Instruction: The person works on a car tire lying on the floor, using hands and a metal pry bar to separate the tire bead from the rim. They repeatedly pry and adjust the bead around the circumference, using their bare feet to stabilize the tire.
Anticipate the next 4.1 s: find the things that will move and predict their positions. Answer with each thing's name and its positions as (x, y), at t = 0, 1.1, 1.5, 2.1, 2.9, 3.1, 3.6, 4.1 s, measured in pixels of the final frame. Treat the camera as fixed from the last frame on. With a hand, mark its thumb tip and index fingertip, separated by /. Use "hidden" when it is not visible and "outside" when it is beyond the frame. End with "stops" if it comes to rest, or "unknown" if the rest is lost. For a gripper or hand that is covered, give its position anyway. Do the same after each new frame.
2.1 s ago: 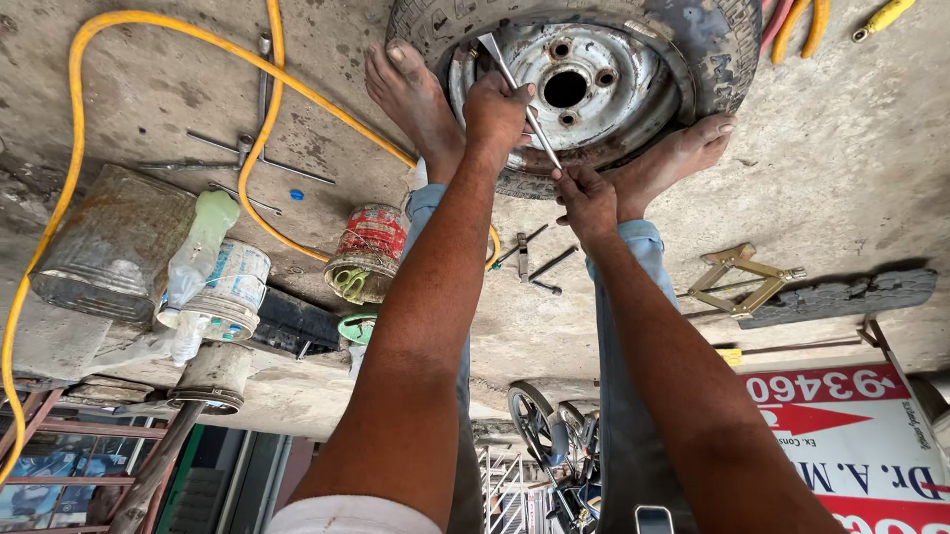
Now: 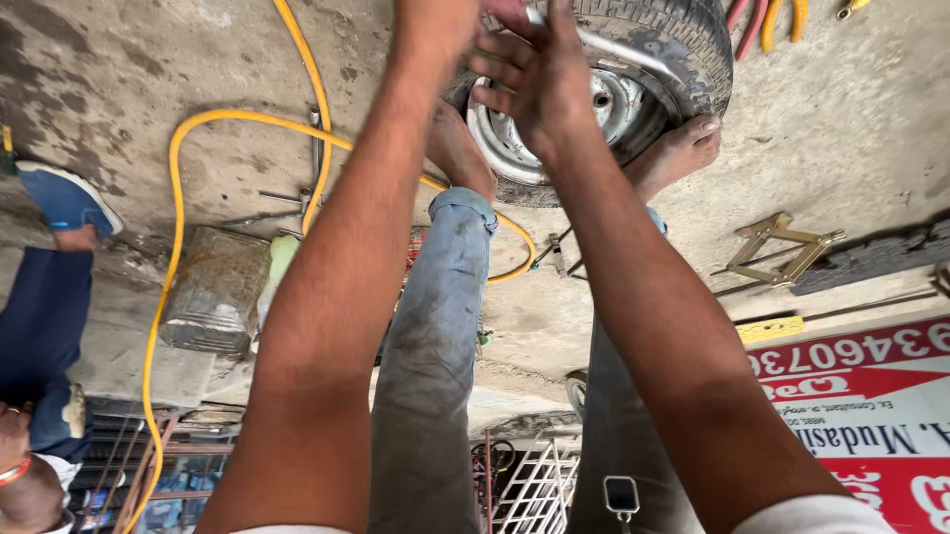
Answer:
metal pry bar with dark red handle: (572, 33) (527, 114) (527, 100) (526, 153) (496, 76) (477, 64) (444, 41) (468, 23)
right hand: (555, 17)/(508, 31) (548, 158)/(538, 180) (550, 146)/(550, 176) (544, 168)/(516, 168) (461, 71)/(433, 65) (419, 74)/(386, 89) (647, 112)/(682, 80) (653, 129)/(704, 32)

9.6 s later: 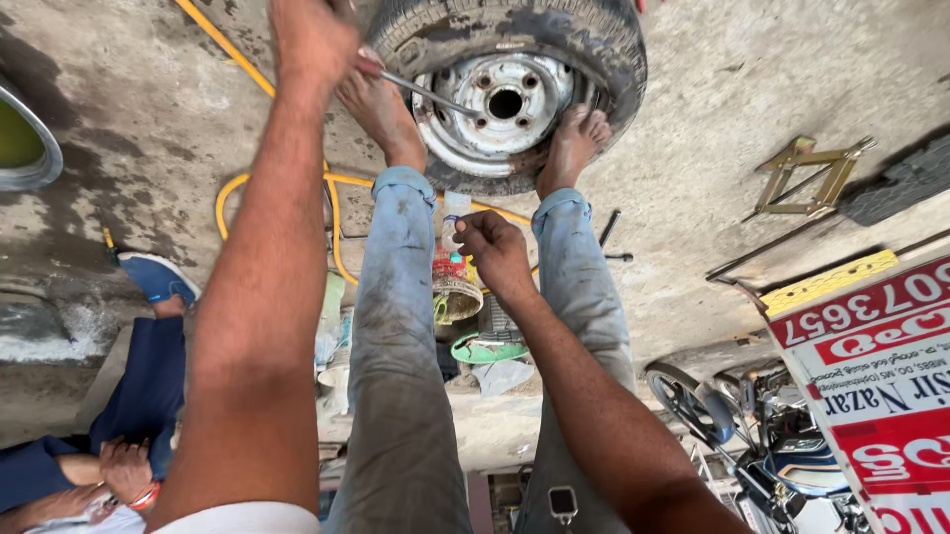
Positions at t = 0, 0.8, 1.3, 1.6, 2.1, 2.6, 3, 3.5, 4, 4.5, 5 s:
metal pry bar with dark red handle: (404, 83) (454, 123) (459, 99) (456, 113) (440, 128) (375, 86) (372, 28) (446, 162) (458, 136) (461, 131) (463, 156)
left hand: outside (458, 106)/(454, 118) (442, 66)/(435, 78) (460, 96)/(429, 87) (462, 155)/(448, 157) (333, 34)/(332, 25) outside (451, 132)/(451, 139) (452, 95)/(445, 101) (457, 95)/(426, 82) (468, 120)/(434, 108)
right hand: (461, 225)/(462, 228) (474, 167)/(489, 184) (481, 125)/(484, 147) (474, 148)/(481, 179) (463, 155)/(444, 160) (357, 55)/(333, 48) outside (433, 200)/(429, 213) (473, 184)/(473, 199) (481, 163)/(482, 183) (476, 175)/(475, 206)

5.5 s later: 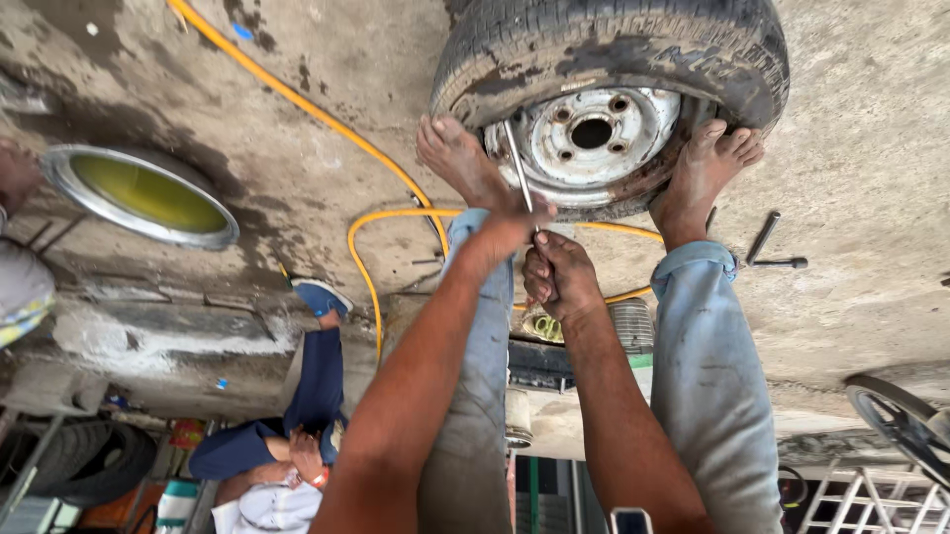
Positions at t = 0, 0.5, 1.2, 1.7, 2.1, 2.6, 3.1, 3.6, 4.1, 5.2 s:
metal pry bar with dark red handle: (527, 200) (484, 184) (452, 189) (449, 176) (414, 155) (443, 132) (418, 142) (408, 106) hidden outside
left hand: (555, 198)/(544, 204) (494, 226)/(492, 225) (438, 217)/(440, 198) (416, 212)/(420, 201) (397, 190)/(398, 180) (421, 126)/(407, 124) (375, 85)/(361, 88) (369, 23)/(357, 32) (441, 34)/(425, 38) (370, 473)/(360, 464)
right hand: (542, 224)/(534, 238) (483, 224)/(473, 229) (445, 220)/(432, 211) (447, 213)/(434, 205) (407, 154)/(378, 121) (426, 139)/(397, 141) (554, 161)/(549, 173) (711, 162)/(705, 178) (565, 237)/(569, 243) outside

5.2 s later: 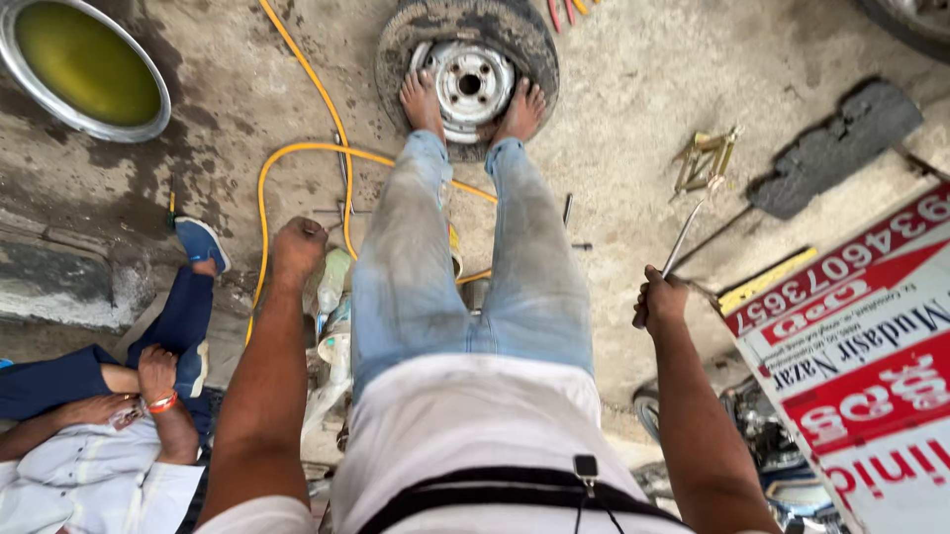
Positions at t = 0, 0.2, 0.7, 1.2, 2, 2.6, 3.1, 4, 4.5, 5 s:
metal pry bar with dark red handle: (672, 257) (652, 286) (648, 221) (671, 254) (724, 207) (616, 245) (692, 158) (691, 138) (671, 156) (651, 124)
left hand: (325, 225)/(315, 224) (341, 209)/(334, 205) (305, 177)/(300, 177) (349, 198)/(340, 193) (316, 212)/(310, 210) (209, 155)/(206, 144) (314, 337)/(311, 331) (334, 336)/(332, 331) (232, 190)/(225, 181) (286, 277)/(282, 271)
right hand: (645, 268)/(645, 278) (633, 296)/(631, 306) (631, 256)/(632, 261) (653, 284)/(651, 292) (718, 254)/(713, 261) (613, 286)/(620, 290) (647, 218)/(651, 225) (657, 216)/(665, 220) (662, 198)/(666, 203) (652, 191)/(660, 191)

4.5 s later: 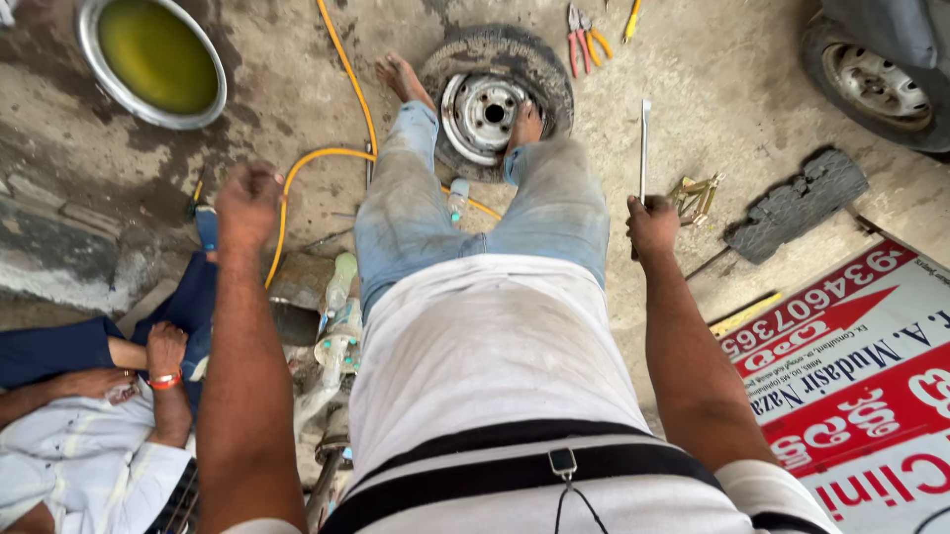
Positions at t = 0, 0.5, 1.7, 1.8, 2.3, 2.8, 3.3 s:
metal pry bar with dark red handle: (643, 178) (624, 149) (684, 154) (683, 135) (670, 133) (637, 148) (637, 148)
left hand: (277, 177)/(272, 170) (310, 260)/(306, 256) (329, 303)/(327, 300) (347, 322)/(346, 319) (469, 357)/(461, 335) (386, 355)/(378, 348) (454, 339)/(453, 340)
right hand: (631, 198)/(635, 204) (620, 187)/(627, 189) (661, 214)/(667, 205) (659, 204)/(665, 191) (633, 186)/(641, 171) (625, 188)/(633, 180) (485, 214)/(490, 201)

